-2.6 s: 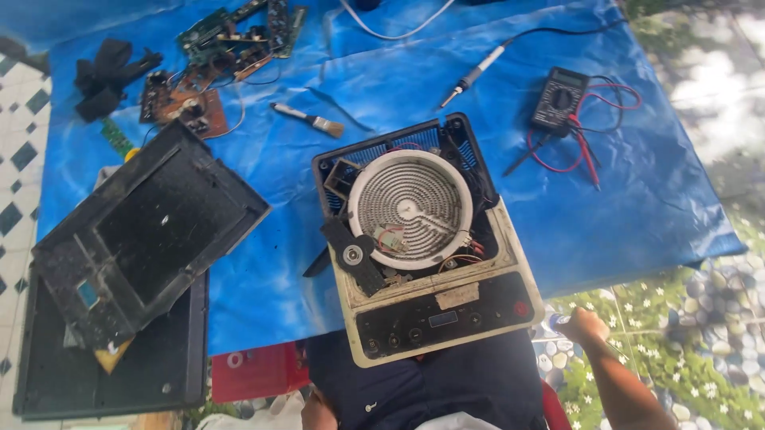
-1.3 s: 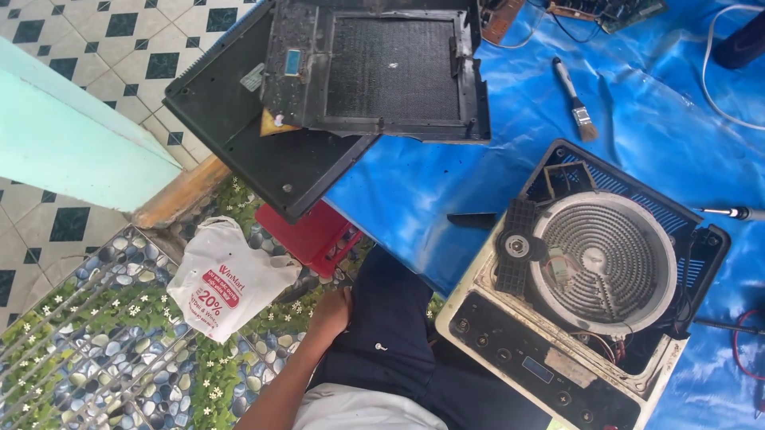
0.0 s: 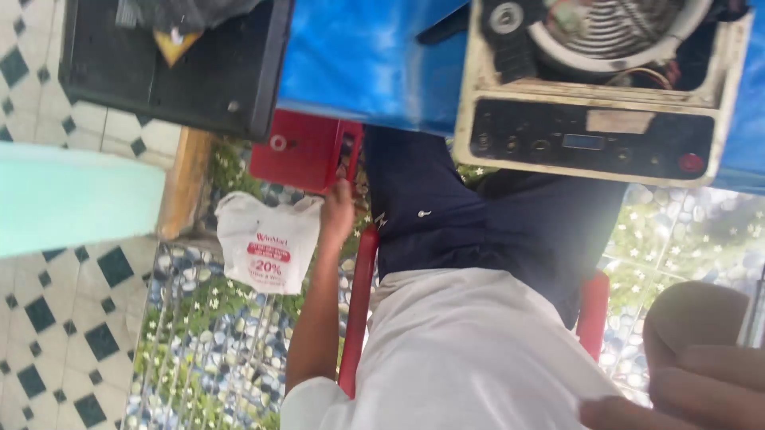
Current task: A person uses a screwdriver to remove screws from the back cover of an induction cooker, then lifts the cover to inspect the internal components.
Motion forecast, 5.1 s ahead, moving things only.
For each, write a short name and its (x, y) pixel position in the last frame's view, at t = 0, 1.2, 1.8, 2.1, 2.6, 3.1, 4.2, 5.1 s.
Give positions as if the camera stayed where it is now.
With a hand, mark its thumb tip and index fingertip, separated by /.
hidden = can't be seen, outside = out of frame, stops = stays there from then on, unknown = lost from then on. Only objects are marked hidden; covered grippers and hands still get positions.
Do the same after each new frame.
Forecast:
screwdriver with brass end cap: hidden (433, 222) (304, 243) (313, 240) (395, 242) (331, 134) (313, 26) (278, 170)
black cover with round fan grille: (167, 72) (167, 72) (167, 72) (167, 72) (167, 72) (167, 72) (90, 107) (61, 154)
black tray-like casing with display window: (179, 12) (179, 12) (179, 12) (179, 12) (179, 12) (179, 12) outside (267, 22)
left hand: (345, 184)/(350, 190) (344, 222)/(346, 236) (391, 256)/(388, 255) (371, 276)/(369, 278) (353, 271)/(354, 273) (155, 180)/(194, 164) (17, 150)/(60, 161) outside/(41, 201)

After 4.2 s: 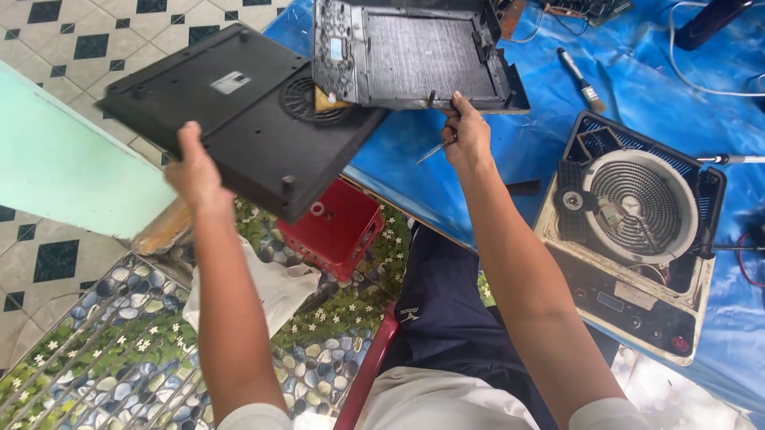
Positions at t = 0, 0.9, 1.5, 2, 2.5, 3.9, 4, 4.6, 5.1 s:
screwdriver with brass end cap: (445, 143) (399, 226) (479, 296) (566, 332) hidden hidden (603, 230) (582, 117) (531, 165)
black cover with round fan grille: (245, 113) (241, 137) (360, 36) (366, 67) stops
black tray-like casing with display window: (412, 54) (420, 131) stops
black plastic bracket with metal disc: (573, 201) (573, 201) (573, 201) (573, 201) (573, 201) (562, 188) (567, 192) (518, 107) (502, 105)
small black plastic shard: (524, 188) (524, 188) (524, 188) (524, 188) (524, 188) (524, 188) (524, 188) (524, 188) (509, 173)
left hand: (200, 118)/(202, 139) (179, 150)/(198, 163) (340, 51)/(345, 80) (399, 105)/(377, 87) (558, 201)/(536, 187) (544, 218)/(551, 209) (545, 220)/(553, 211) (548, 255)/(534, 220) (532, 244)/(532, 219)
right hand: (454, 95)/(451, 105) (376, 176)/(366, 175) (459, 260)/(449, 258) (543, 302)/(535, 290) (725, 350)/(724, 349) (561, 217)/(583, 223) (572, 215)/(585, 219) (543, 119)/(547, 120) (523, 173)/(523, 171)

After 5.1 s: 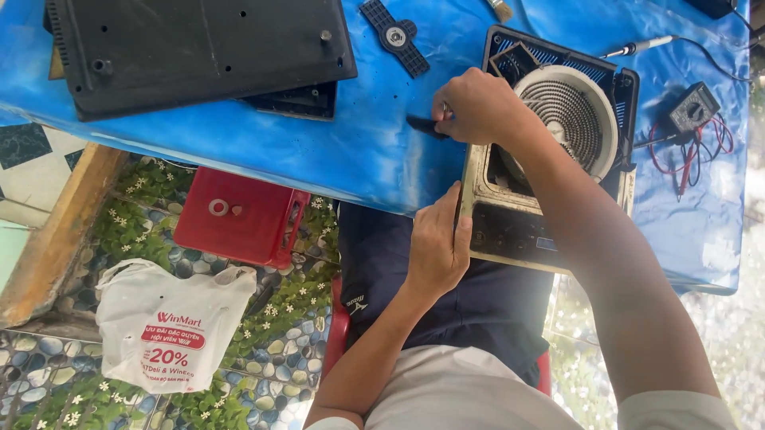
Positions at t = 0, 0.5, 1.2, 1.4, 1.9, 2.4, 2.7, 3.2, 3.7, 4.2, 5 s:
screwdriver with brass end cap: (447, 113) outside (646, 184) (645, 198) (704, 176) (647, 251) (639, 247) (628, 241) (618, 237) (641, 232) (739, 201)
cream frame with black control panel: (526, 236) (526, 236) (526, 236) (526, 236) (526, 236) (526, 236) (526, 236) (526, 236) (529, 235) (542, 235) (584, 185)
small black plastic shard: (424, 125) (366, 43) stops
left hand: (466, 220)/(461, 186) (464, 216)/(461, 188) (499, 155)/(469, 143) (494, 133)/(466, 135) (475, 138)/(463, 137) (464, 144)/(457, 143) (460, 147)/(455, 142) (483, 132)/(467, 127) (499, 127)/(471, 120) (493, 128)/(478, 122) (470, 100)/(488, 107)
right hand: (440, 124)/(439, 121) (543, 10)/outside (620, 175)/(631, 162) (618, 187)/(627, 176) (677, 161)/(675, 150) (611, 256)/(616, 216) (582, 281)/(606, 223) (595, 264)/(643, 203) (594, 223)/(594, 234) (623, 203)/(618, 223) (714, 161)/(691, 183)

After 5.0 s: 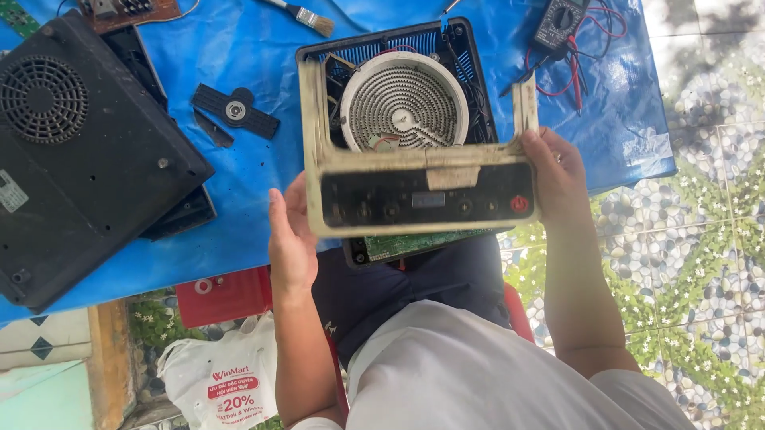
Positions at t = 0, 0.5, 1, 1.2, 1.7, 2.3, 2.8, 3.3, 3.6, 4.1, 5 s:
screwdriver with brass end cap: (557, 158) (339, 72) (408, 140) (419, 135) (451, 126) (498, 121) (443, 85) (300, 33) (282, 38) (250, 65) (376, 77)
cream frame with black control panel: (426, 193) (211, 21) (201, 76) (201, 76) (201, 76) (201, 76) (201, 76) (196, 61) (197, 50) (176, 54) (157, 21)
small pale green component with wires: (382, 142) (382, 142) (386, 143) (395, 141) (414, 131) (453, 122) hidden hidden hidden hidden hidden
left hand: (273, 193)/(313, 165) (273, 241)/(307, 229) (306, 241)/(325, 231) (321, 229)/(331, 220) (323, 159)/(322, 160) (305, 105)/(305, 98) (285, 131)/(307, 159) (242, 134)/(267, 137) (246, 112)/(285, 128) (251, 115)/(289, 117) (313, 172)/(325, 163)
right hand: (523, 128)/(516, 152) (312, 58)/(300, 49) (390, 154)/(390, 137) (401, 151)/(399, 140) (427, 140)/(427, 133) (462, 137)/(465, 128) (412, 110)/(419, 80) (270, 55)/(298, 41) (256, 66)/(282, 57) (231, 106)/(254, 81) unknown

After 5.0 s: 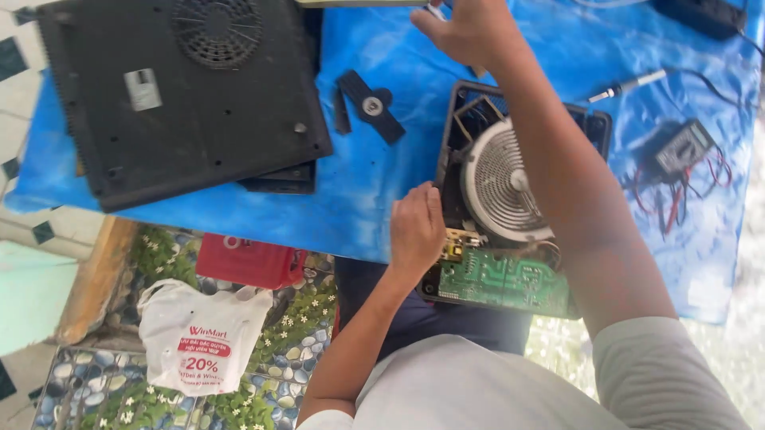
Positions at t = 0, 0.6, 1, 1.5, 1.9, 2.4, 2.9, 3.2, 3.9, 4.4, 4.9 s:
screwdriver with brass end cap: (524, 136) (588, 172) (600, 168) (602, 173) (610, 175) (650, 241) (577, 291) (562, 306) (666, 175) (639, 163) (640, 161)
cooker base with heating coil: (516, 201) (516, 201) (516, 201) (516, 201) (516, 201) (516, 201) (496, 206) (489, 213) stops
cream frame with black control panel: (371, 6) outside stops
left hand: (434, 194)/(437, 188) (433, 188)/(435, 187) (432, 189)/(434, 187) (436, 189)/(436, 188) (440, 190)/(438, 194) (438, 192)/(436, 190) (431, 182)/(426, 180) (418, 180)/(415, 190) (418, 199)/(410, 189) stops

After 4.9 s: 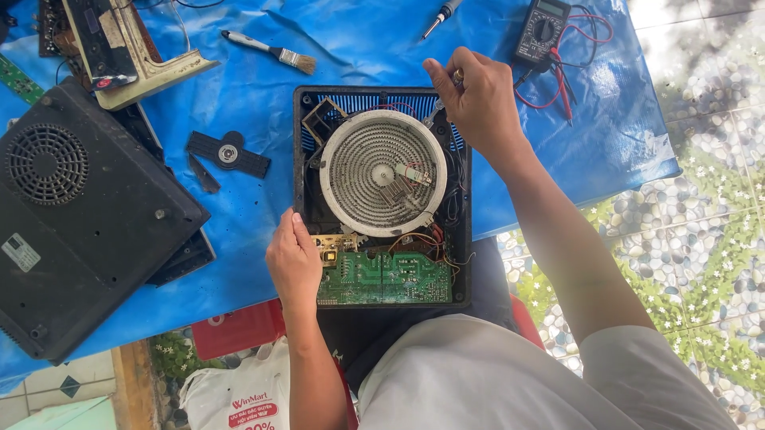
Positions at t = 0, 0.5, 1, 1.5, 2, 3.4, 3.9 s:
screwdriver with brass end cap: (452, 86) (447, 84) (451, 85) (452, 84) (452, 83) (437, 91) (425, 90)
right hand: (429, 67)/(449, 84) (428, 61)/(452, 79) (431, 64)/(455, 83) (432, 62)/(455, 82) (432, 61)/(456, 82) (412, 89)/(438, 93) (400, 91)/(415, 96)

